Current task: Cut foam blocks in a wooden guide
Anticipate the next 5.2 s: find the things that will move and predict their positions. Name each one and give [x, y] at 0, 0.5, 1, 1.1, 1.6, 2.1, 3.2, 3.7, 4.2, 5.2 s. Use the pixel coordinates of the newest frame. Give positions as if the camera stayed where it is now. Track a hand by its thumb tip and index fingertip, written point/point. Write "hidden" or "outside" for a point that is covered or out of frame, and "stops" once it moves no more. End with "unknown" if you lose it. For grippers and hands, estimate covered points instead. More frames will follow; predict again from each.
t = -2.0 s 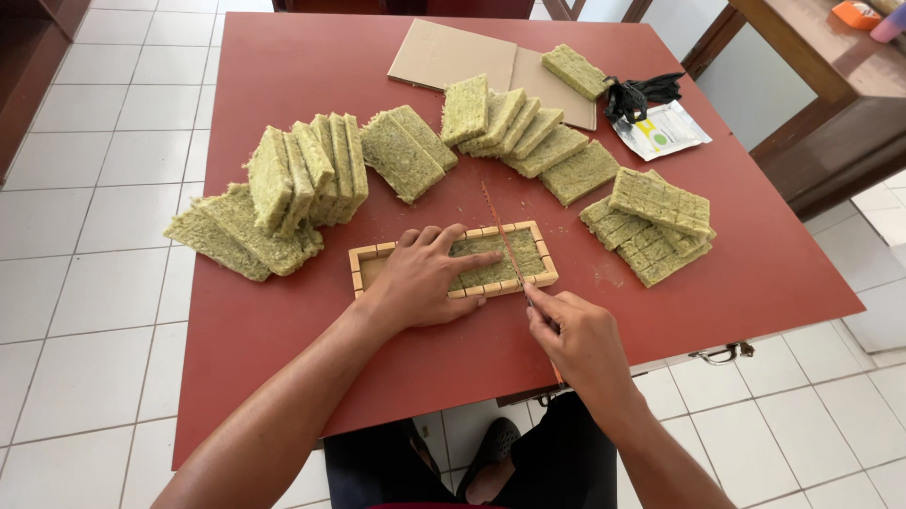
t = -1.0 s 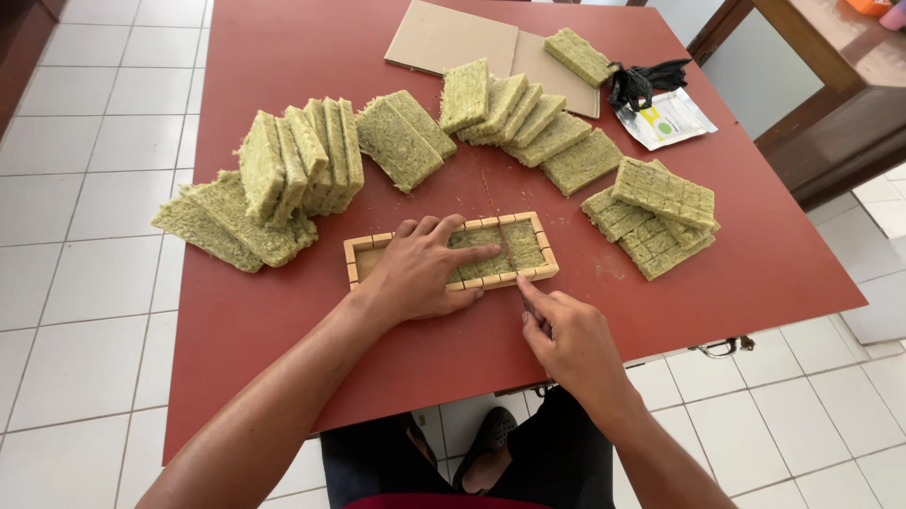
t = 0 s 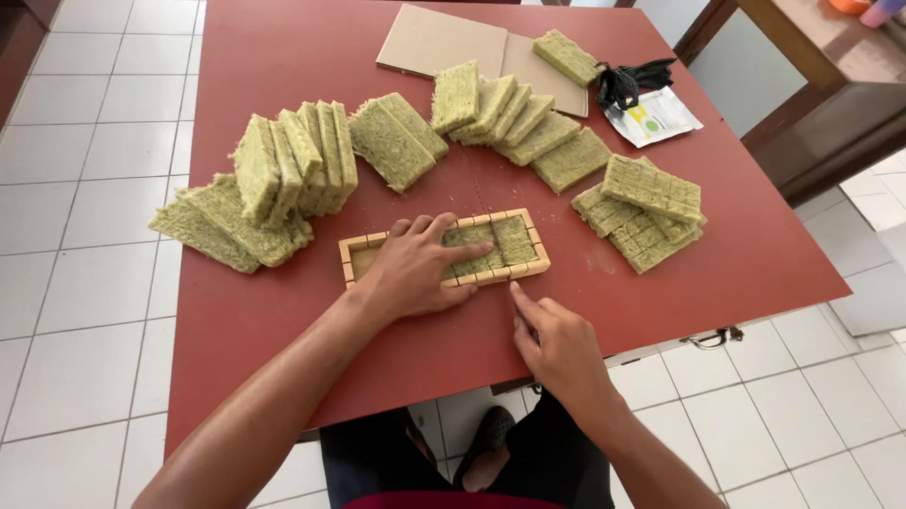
hacksaw blade: [505, 267] [514, 269] [514, 262] [514, 262] [512, 263] [511, 268] [554, 245] [480, 305] [492, 300] [494, 312]
slotted wooden cutting guide: [444, 256] [442, 257] [430, 260] [431, 260] [431, 260] [430, 260] [456, 280] [461, 254] stops
green foam slab: [486, 247] [483, 247] [474, 250] [475, 250] [476, 249] [474, 250] [477, 291] [477, 278] stops
left hand: [479, 286]/[491, 248] [475, 285]/[490, 247] [486, 289]/[499, 244] [486, 286]/[500, 242] [482, 292]/[493, 244] [482, 291]/[492, 245] [427, 311]/[455, 212] [437, 288]/[429, 201] [441, 284]/[431, 227] [440, 284]/[436, 249]
right hand: [521, 322]/[513, 282] [528, 326]/[523, 283] [534, 315]/[525, 281] [533, 316]/[525, 282] [532, 319]/[521, 290] [530, 325]/[519, 294] [576, 309]/[572, 280] [518, 362]/[504, 325] [530, 356]/[513, 321] [520, 357]/[507, 327]

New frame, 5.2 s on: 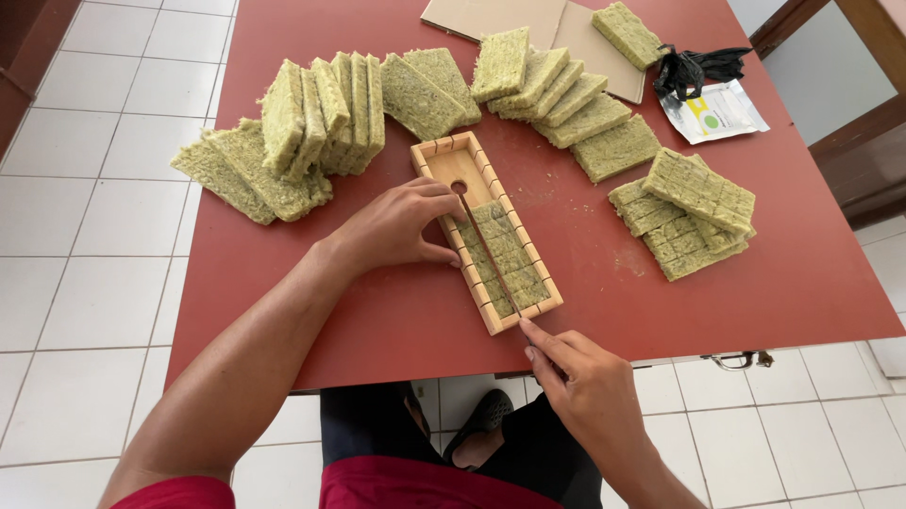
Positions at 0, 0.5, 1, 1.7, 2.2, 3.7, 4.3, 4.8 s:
hacksaw blade: [511, 300] [512, 299] [514, 304] [515, 308] [543, 295] [533, 291] [536, 301] [538, 302]
left hand: [459, 263]/[460, 226] [460, 264]/[458, 233] [462, 265]/[461, 234] [460, 265]/[458, 234] [465, 280]/[485, 236] [464, 276]/[494, 243] stops
right hand: [531, 350]/[523, 318] [537, 360]/[530, 332] [541, 365]/[532, 336] [542, 373]/[534, 341] [560, 347]/[557, 318] [555, 344]/[545, 313] [563, 359]/[554, 325] [561, 355]/[555, 323]

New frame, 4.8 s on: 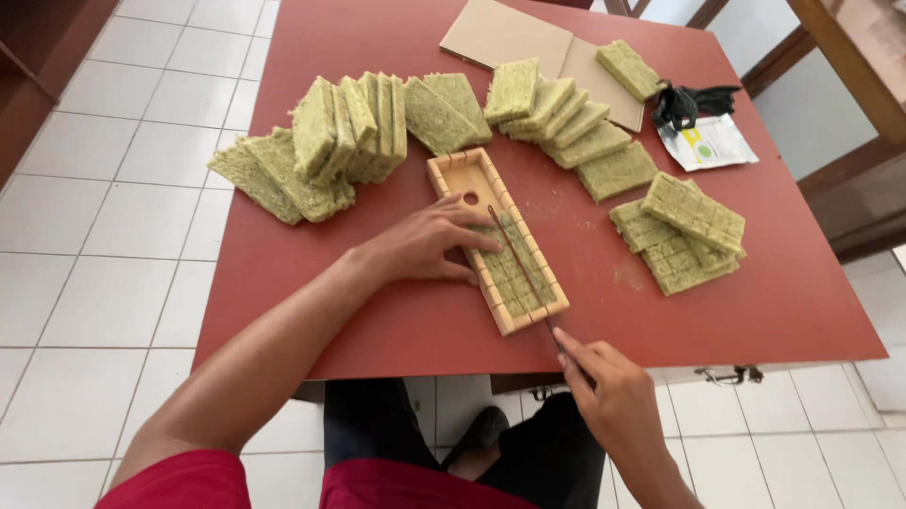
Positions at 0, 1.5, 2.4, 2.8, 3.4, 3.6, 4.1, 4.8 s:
hacksaw blade: [542, 308] [562, 224] stops
slotted wooden cutting guide: [497, 240] [487, 240] [491, 242] [485, 245] [492, 247] [492, 243] [504, 250] [507, 265]
green foam slab: [511, 267] [512, 256] [520, 256] [514, 256] [517, 251] [519, 252] [528, 257] [530, 265]
left hand: [476, 281]/[501, 250] [475, 274]/[492, 221] [524, 216]/[476, 192] [499, 217]/[466, 180] [454, 273]/[463, 183] [448, 270]/[460, 175] [466, 277]/[474, 186] [462, 285]/[471, 185]
right hand: [563, 360]/[557, 329] [567, 310]/[588, 254] [532, 320]/[579, 231] outside [525, 287]/[540, 209] [560, 166]/[565, 128] outside [521, 265]/[488, 215]

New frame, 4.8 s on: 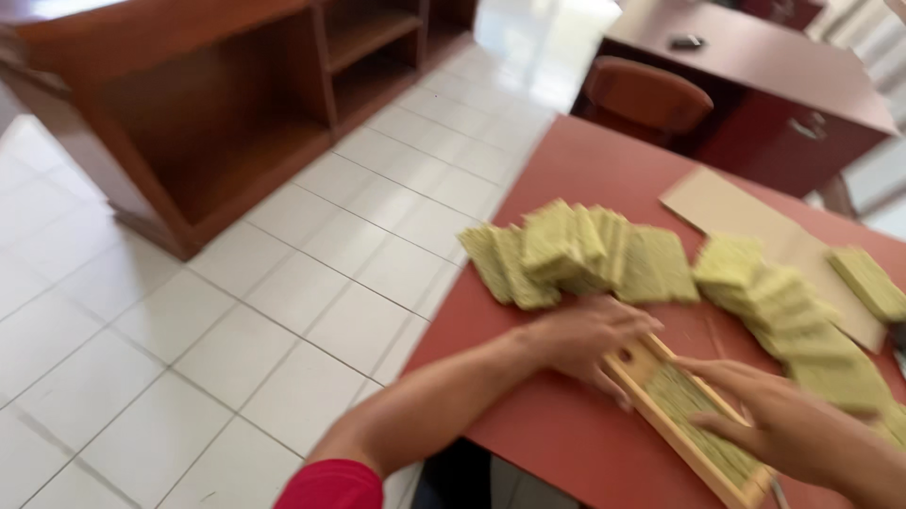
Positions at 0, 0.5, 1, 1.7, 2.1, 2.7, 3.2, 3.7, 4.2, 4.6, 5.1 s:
slotted wooden cutting guide: [679, 413] [653, 386] [659, 388] [671, 402] [666, 406] [648, 404] [648, 406] [644, 409] [648, 412] [649, 410] [653, 407]
green foam slab: [701, 424] [678, 407] [697, 420] [718, 437] [715, 444] [674, 421] [712, 402] [765, 439] outside outside outside
left hand: [626, 410]/[664, 328] [642, 363]/[615, 338] [709, 383]/[643, 329] [718, 385]/[686, 378] [715, 417]/[699, 418] [687, 417]/[683, 416] [716, 387]/[713, 388] [795, 402]/[778, 415] [646, 357]/[660, 346] [646, 370]/[652, 357] [654, 367]/[649, 354]
right hand: [690, 421]/[668, 359] [678, 494]/[763, 418] [669, 478]/[769, 426] [684, 486]/[780, 433] [676, 492]/[771, 436] [675, 499]/[761, 431] [674, 502]/[760, 427] [799, 459]/[808, 429] outside [774, 286]/[794, 286] [705, 261]/[757, 271]

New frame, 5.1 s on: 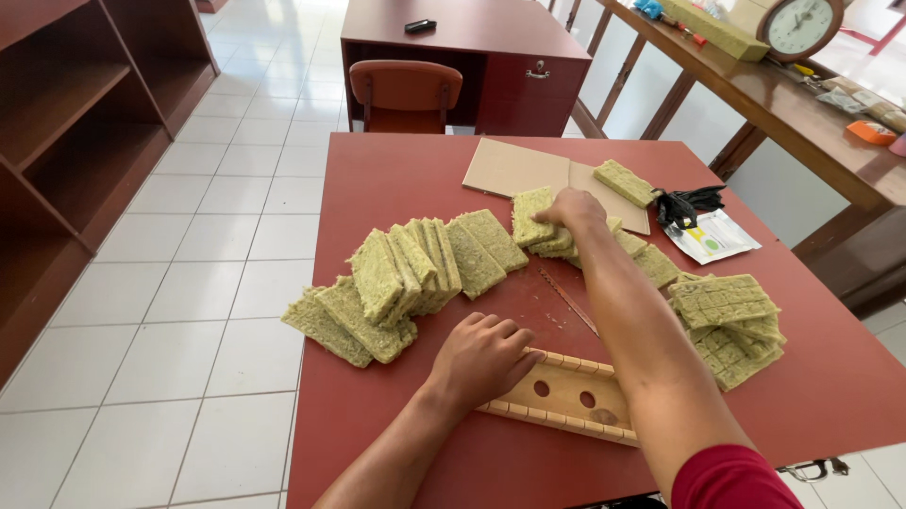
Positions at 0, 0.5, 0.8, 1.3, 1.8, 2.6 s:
green foam slab: [534, 215] [576, 214] [603, 367] [584, 390] [585, 394] [590, 380]
left hand: [538, 354]/[528, 342] [539, 375]/[531, 322] [539, 443]/[524, 331] [528, 438]/[524, 341] [530, 440]/[538, 350] [529, 421]/[524, 371]
right hand: [526, 224]/[564, 213] [594, 214]/[599, 194] [620, 365]/[603, 340] [591, 378]/[579, 357] [598, 400]/[583, 365] [667, 406]/[668, 380]

